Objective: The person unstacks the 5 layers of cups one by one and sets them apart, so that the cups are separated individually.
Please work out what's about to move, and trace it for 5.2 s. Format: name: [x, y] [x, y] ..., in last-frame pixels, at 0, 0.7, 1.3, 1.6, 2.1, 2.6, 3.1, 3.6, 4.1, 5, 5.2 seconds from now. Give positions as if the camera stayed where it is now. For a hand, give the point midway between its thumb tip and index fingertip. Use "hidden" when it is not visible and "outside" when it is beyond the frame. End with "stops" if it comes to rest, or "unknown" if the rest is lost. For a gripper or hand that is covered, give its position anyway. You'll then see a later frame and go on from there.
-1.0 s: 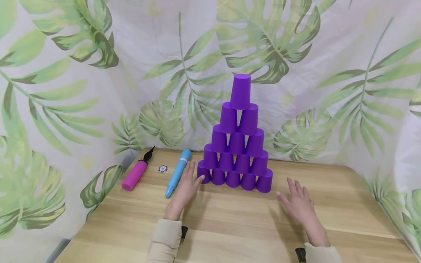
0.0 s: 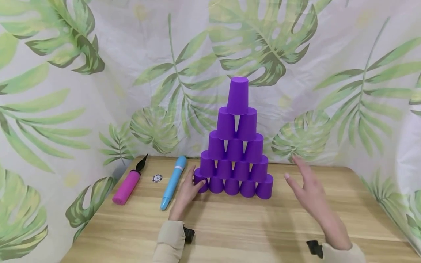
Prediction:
purple plastic cup: [238, 96] [238, 96] [239, 95] [238, 95] [238, 94] [245, 84] [295, 93] [329, 156] [330, 175] [321, 167] [321, 167]
right hand: [279, 162] [259, 80] [235, 75] [232, 79] [231, 83] [238, 74] [292, 86] [327, 149] [328, 169] [323, 142] [303, 128]

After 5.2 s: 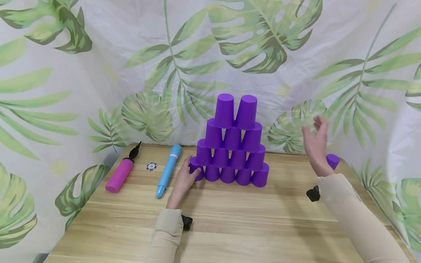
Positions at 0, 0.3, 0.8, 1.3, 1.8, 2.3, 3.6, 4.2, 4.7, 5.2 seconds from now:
purple plastic cup: [246, 113] [246, 113] [248, 112] [248, 112] [257, 105] [322, 120] [346, 175] stops
right hand: [301, 119] [266, 106] [243, 102] [239, 105] [250, 99] [313, 116] [337, 171] stops

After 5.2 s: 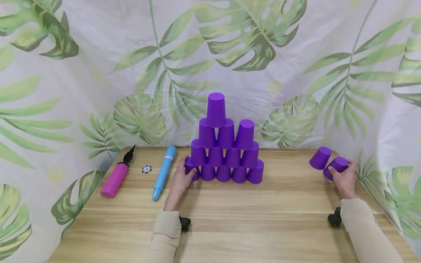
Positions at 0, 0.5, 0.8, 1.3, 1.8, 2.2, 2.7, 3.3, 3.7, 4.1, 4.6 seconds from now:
purple plastic cup: [216, 110] [216, 110] [216, 110] [216, 110] [216, 110] [217, 109] [237, 93] [299, 118] [301, 150] [306, 156] [306, 159]
right hand: [330, 163] [331, 166] [334, 152] [281, 114] [220, 98] [210, 100] [230, 87] [291, 111] [294, 144] [300, 150] [301, 153]

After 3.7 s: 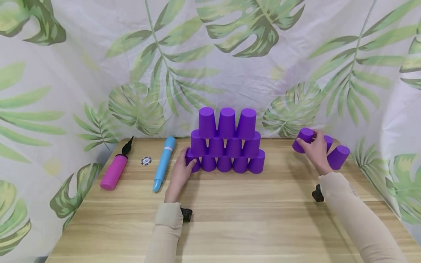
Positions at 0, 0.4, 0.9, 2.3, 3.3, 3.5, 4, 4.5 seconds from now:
purple plastic cup: [303, 140] [308, 146] [307, 149] [313, 149] stops
purple plastic cup: [246, 124] [246, 124] [246, 124] [246, 124] [272, 114] [302, 115] [334, 147] [326, 158]
right hand: [296, 134] [302, 140] [302, 143] [248, 117] [264, 109] [294, 110] [326, 141] [321, 152]

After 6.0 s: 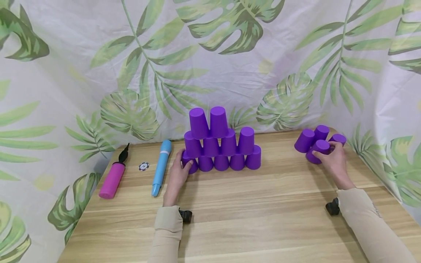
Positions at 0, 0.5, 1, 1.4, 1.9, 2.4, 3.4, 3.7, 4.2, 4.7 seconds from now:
purple plastic cup: [219, 122] [219, 122] [219, 122] [219, 122] [219, 122] [219, 122] [294, 122] [347, 142] [340, 160] [334, 160]
right hand: [313, 147] [312, 147] [314, 137] [282, 120] [222, 114] [211, 115] [286, 118] [336, 137] [335, 153] [329, 154]

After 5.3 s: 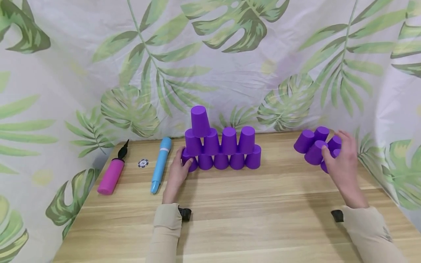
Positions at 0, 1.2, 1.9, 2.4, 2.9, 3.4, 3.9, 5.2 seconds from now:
purple plastic cup: [200, 121] [200, 120] [206, 115] [293, 122] [290, 146] [292, 150] stops
right hand: [319, 140] [187, 112] [199, 108] [283, 116] [283, 141] [286, 144] [287, 143] [238, 132]

